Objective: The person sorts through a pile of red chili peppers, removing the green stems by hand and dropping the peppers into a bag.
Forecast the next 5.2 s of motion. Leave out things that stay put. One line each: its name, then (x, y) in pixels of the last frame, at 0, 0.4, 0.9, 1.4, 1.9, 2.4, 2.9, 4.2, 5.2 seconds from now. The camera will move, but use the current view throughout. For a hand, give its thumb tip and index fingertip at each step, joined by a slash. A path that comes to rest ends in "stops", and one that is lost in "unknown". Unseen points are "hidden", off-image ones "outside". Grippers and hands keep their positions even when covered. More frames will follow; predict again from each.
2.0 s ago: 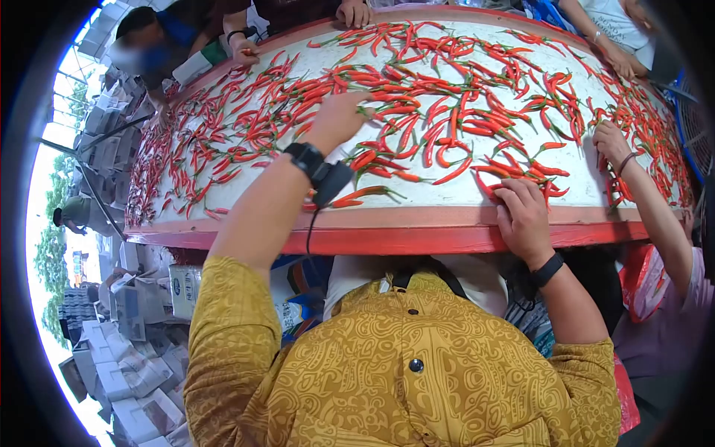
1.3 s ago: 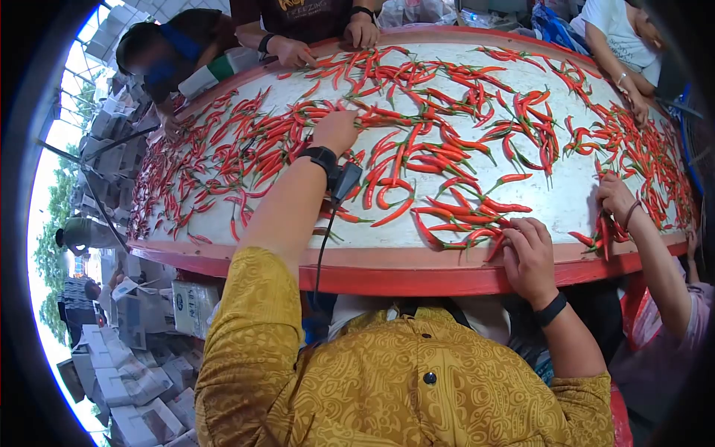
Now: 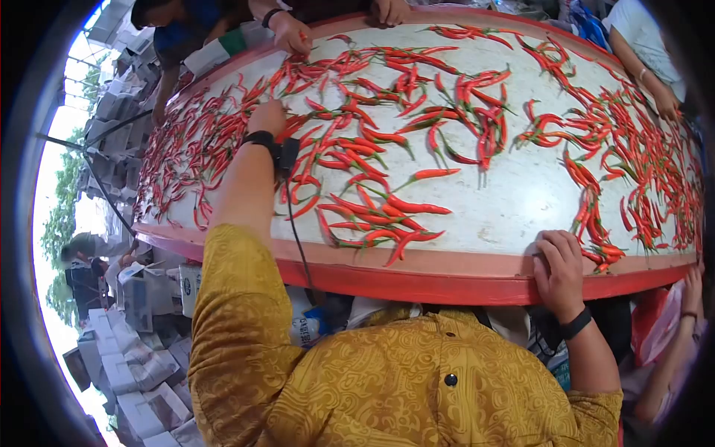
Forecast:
small bunch of chili peppers and stems: (281, 108) (360, 117) (456, 116) (473, 118) (444, 109) (609, 223) (660, 255) (614, 353) hidden
left hand: (279, 111)/(279, 111) (384, 129)/(377, 128) (461, 125)/(458, 114) (468, 124)/(473, 114) (447, 113)/(443, 98) (615, 213)/(615, 207) (663, 247)/(664, 240) (619, 327)/(618, 332) (680, 268)/(677, 260)
right hand: (543, 261)/(543, 243) (573, 267)/(580, 249) (608, 271)/(615, 255) (629, 268)/(636, 251) (648, 265)/(654, 251) (656, 260)/(659, 247) (671, 242)/(676, 228) (693, 252)/(696, 243) (696, 246)/(697, 237)

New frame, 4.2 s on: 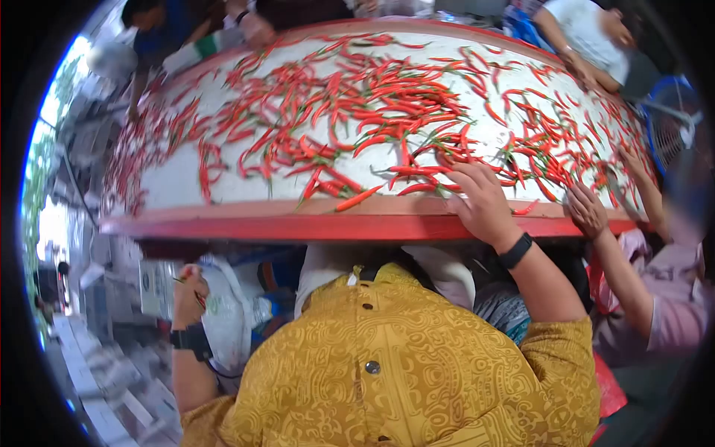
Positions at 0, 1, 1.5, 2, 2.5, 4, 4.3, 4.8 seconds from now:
handful of red chili peppers: hidden hidden hidden hidden hidden (552, 137) (547, 125) (576, 136)
left hand: (199, 266)/(196, 270) (329, 214)/(325, 203) (413, 119)/(411, 107) (410, 87)/(408, 76) (449, 124)/(446, 119) (554, 143)/(548, 135) (549, 132)/(545, 123) (572, 125)/(575, 97)
right hand: (458, 195)/(456, 175) (538, 198)/(536, 182) (570, 206)/(571, 194) (587, 209)/(588, 198) (603, 209)/(605, 200) (637, 212)/(637, 206) (641, 213)/(641, 207) (647, 214)/(648, 209)

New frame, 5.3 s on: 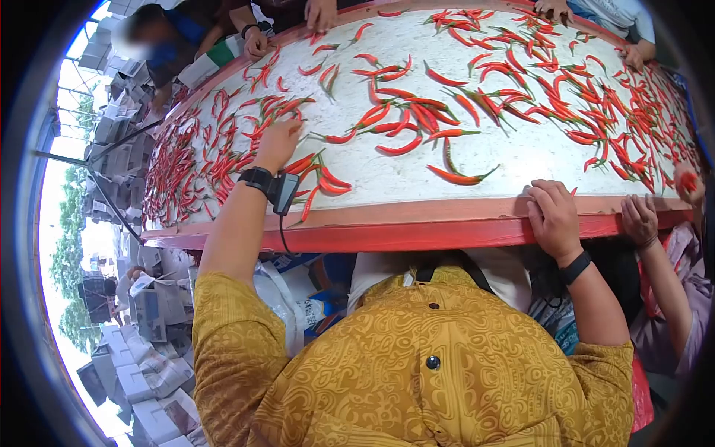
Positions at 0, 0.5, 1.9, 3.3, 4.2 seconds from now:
handful of red chili peppers: (297, 123) (451, 163) (429, 83) (609, 155) (648, 142)
left hand: (302, 129)/(301, 122) (454, 170)/(451, 160) (434, 69)/(418, 70) (610, 164)/(611, 151) (652, 152)/(645, 137)

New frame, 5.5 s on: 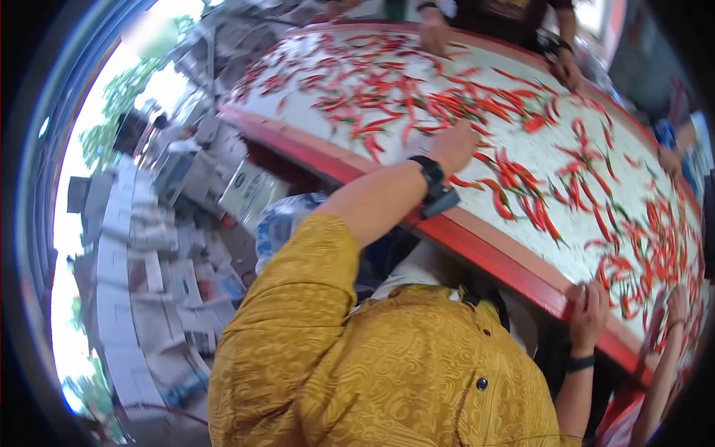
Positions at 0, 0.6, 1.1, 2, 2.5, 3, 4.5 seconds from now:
handful of red chili peppers: (478, 134) (527, 165) (574, 182) (595, 199) (621, 260) (639, 238) (683, 311)
left hand: (475, 149)/(476, 142) (529, 172)/(529, 164) (571, 193)/(574, 185) (592, 210)/(592, 201) (616, 272)/(623, 254) (637, 243)/(637, 235) (681, 316)/(682, 309)
right hand: (586, 293)/(590, 285) (612, 310)/(616, 304) (627, 327)/(632, 320) (648, 350)/(653, 345) (657, 360)/(661, 355) (663, 367)/(667, 362) unknown

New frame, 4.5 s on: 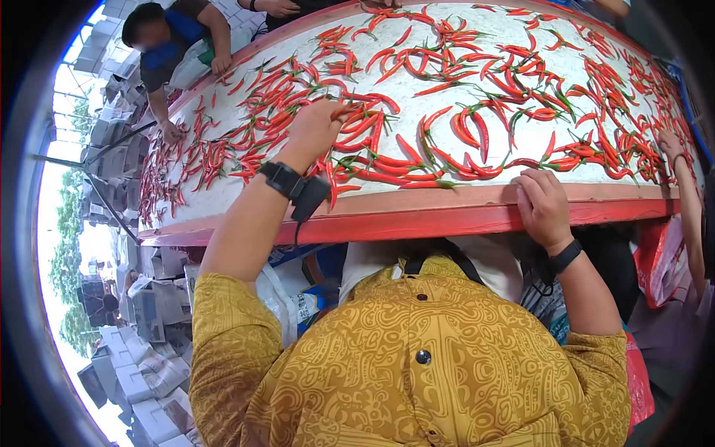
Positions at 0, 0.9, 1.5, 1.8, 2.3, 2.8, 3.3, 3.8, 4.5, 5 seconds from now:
handful of red chili peppers: (343, 113) (356, 73) (472, 75) (482, 90) (519, 86) (551, 77) (616, 103) (627, 136) (610, 89) (698, 184)
left hand: (344, 120)/(346, 111) (367, 81)/(360, 74) (487, 81)/(475, 83) (482, 95)/(479, 91) (516, 87)/(515, 83) (558, 93)/(545, 79) (618, 104)/(616, 94) (629, 139)/(626, 134) (614, 90)/(607, 86) (700, 181)/(700, 178)
right hand: (523, 190)/(522, 181) (592, 189)/(593, 179) (624, 189)/(625, 180) (637, 188)/(638, 180) (651, 189)/(652, 182) (664, 189)/(664, 182) (674, 190)/(674, 183) (682, 190)/(683, 185) (690, 191)/(691, 186) (698, 196)/(696, 188)

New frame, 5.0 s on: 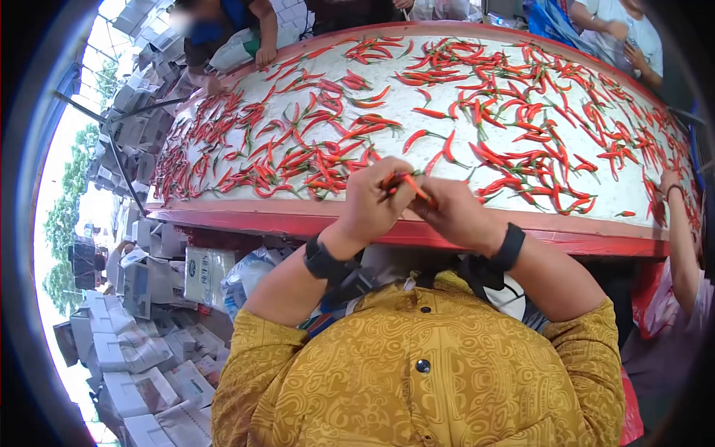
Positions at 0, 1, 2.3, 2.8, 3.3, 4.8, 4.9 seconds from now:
handful of red chili peppers: (404, 187) (348, 244) hidden hidden hidden hidden hidden
small bunch of red chili peppers: hidden hidden hidden (588, 160) (590, 136) (663, 208) (662, 202)
left hand: (411, 179)/(415, 173) (369, 241)/(364, 256) (524, 154)/(526, 137) (589, 165)/(586, 158) (594, 142)/(590, 132) (663, 218)/(662, 205) (662, 213)/(661, 202)
right hand: (405, 211)/(407, 197) (567, 164)/(570, 148) (647, 226)/(648, 214) (659, 229)/(661, 219) (669, 230)/(670, 221) (691, 236)/(693, 230) (692, 237)/(694, 231)

